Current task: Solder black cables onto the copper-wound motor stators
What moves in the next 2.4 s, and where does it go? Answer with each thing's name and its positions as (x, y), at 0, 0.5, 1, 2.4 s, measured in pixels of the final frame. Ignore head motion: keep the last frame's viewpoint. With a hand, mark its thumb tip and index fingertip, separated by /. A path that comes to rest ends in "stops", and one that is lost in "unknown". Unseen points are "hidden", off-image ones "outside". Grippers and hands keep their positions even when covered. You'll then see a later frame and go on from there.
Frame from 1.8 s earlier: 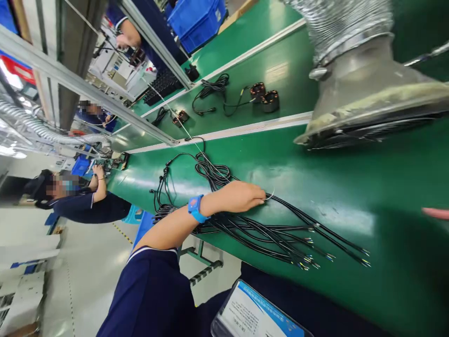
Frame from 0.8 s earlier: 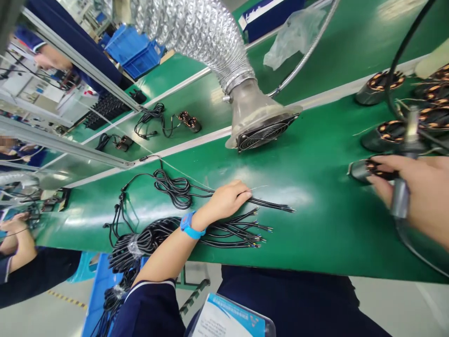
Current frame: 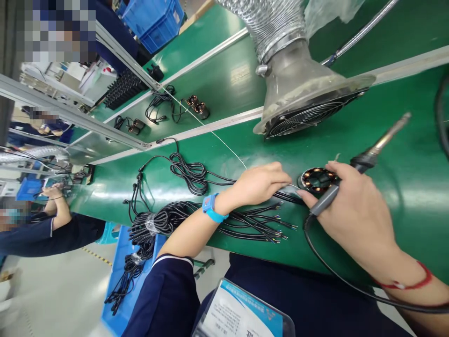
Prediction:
soldering iron: (354, 168) (339, 174) (335, 175) (377, 180)
copper-wound motor stator: (317, 181) (313, 183) (310, 185) (333, 171)
thin silver solder wire: (207, 129) (186, 137) (198, 130) (198, 130)
left hand: (288, 182)/(292, 184) (296, 180)/(284, 183) (308, 170)/(297, 179) (304, 190)/(291, 187)
right hand: (301, 192)/(326, 165) (305, 193)/(311, 165) (303, 196)/(310, 167) (325, 192)/(346, 161)

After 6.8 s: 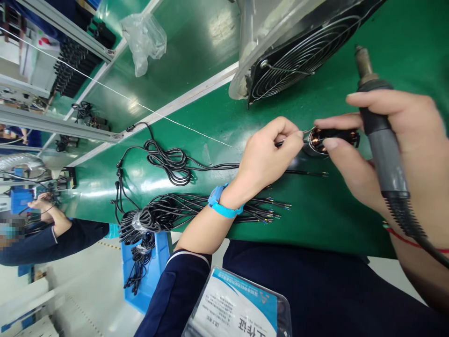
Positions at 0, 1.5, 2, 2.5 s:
soldering iron: (379, 131) hidden hidden (411, 153)
left hand: (297, 134)/(296, 142) (307, 146)/(302, 154) (307, 143)/(299, 153) (305, 142)/(302, 152)

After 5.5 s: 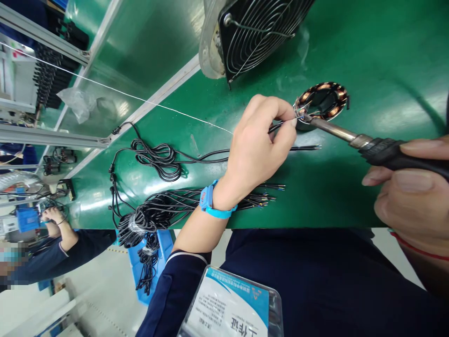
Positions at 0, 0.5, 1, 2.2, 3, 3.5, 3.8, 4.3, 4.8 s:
soldering iron: hidden hidden hidden (344, 109) hidden hidden hidden (381, 102) (352, 99)
copper-wound motor stator: (321, 105) (321, 105) hidden (312, 121) (255, 105) (225, 101) stops
copper-wound motor stator: hidden hidden hidden hidden hidden hidden outside (304, 126) (310, 125)
thin silver solder wire: (158, 105) (158, 105) (158, 105) (158, 105) (158, 105) (125, 118) (116, 125) (119, 109) (127, 119)
left hand: (287, 120)/(289, 127) (289, 119)/(290, 128) (284, 119)/(289, 125) (293, 111)/(286, 126) (225, 92)/(232, 93) (215, 125)/(218, 118) (201, 138)/(207, 140) (292, 146)/(280, 144) (280, 129)/(283, 139)

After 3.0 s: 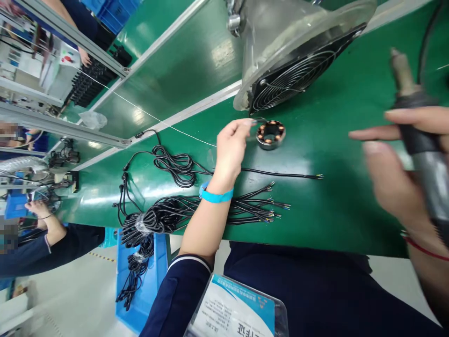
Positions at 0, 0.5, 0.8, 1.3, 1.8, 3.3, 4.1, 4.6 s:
soldering iron: hidden hidden hidden (369, 152) (348, 145) (352, 142) (440, 141) (391, 151)
copper-wound motor stator: (271, 135) (247, 128) stops
copper-wound motor stator: hidden outside outside (312, 158) (316, 158) (315, 158) (342, 142) (338, 141)
thin silver solder wire: (165, 124) (164, 129) (154, 132) (165, 121) (177, 118) stops
left hand: (248, 121)/(253, 123) (234, 145)/(236, 139) (220, 153)/(224, 156) (299, 172)/(288, 169) (291, 158)/(293, 166) (290, 146)/(290, 154) (308, 168)/(301, 171) (306, 179)/(290, 170)

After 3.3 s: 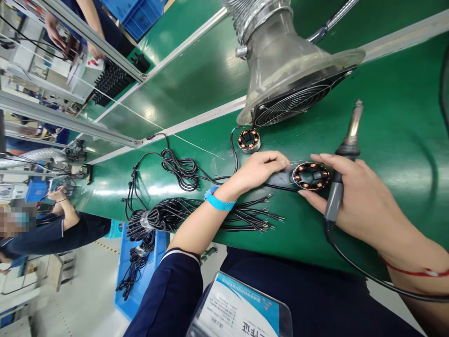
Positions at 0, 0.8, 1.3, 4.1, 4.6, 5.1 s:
soldering iron: (344, 167) (413, 178) (366, 183) hidden hidden hidden
copper-wound motor stator: (310, 177) (332, 166) (328, 165) stops
left hand: (288, 162)/(288, 170) (302, 186)/(295, 187) (297, 197)/(283, 186) (302, 152)/(299, 160) (303, 151)/(299, 159) (299, 151)/(297, 156)
right hand: (303, 192)/(313, 158) (346, 179)/(367, 140) (307, 191)/(331, 149) unknown

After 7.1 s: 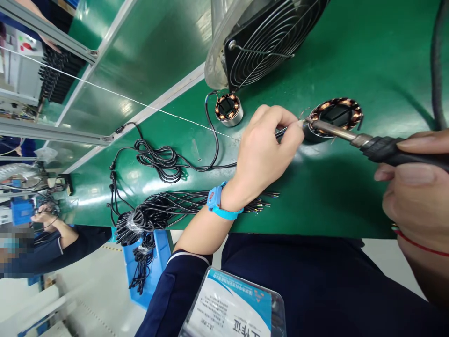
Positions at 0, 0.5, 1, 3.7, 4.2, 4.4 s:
left hand: (294, 123)/(292, 135) (295, 122)/(293, 135) (293, 122)/(291, 132) (292, 139)/(294, 145) stops

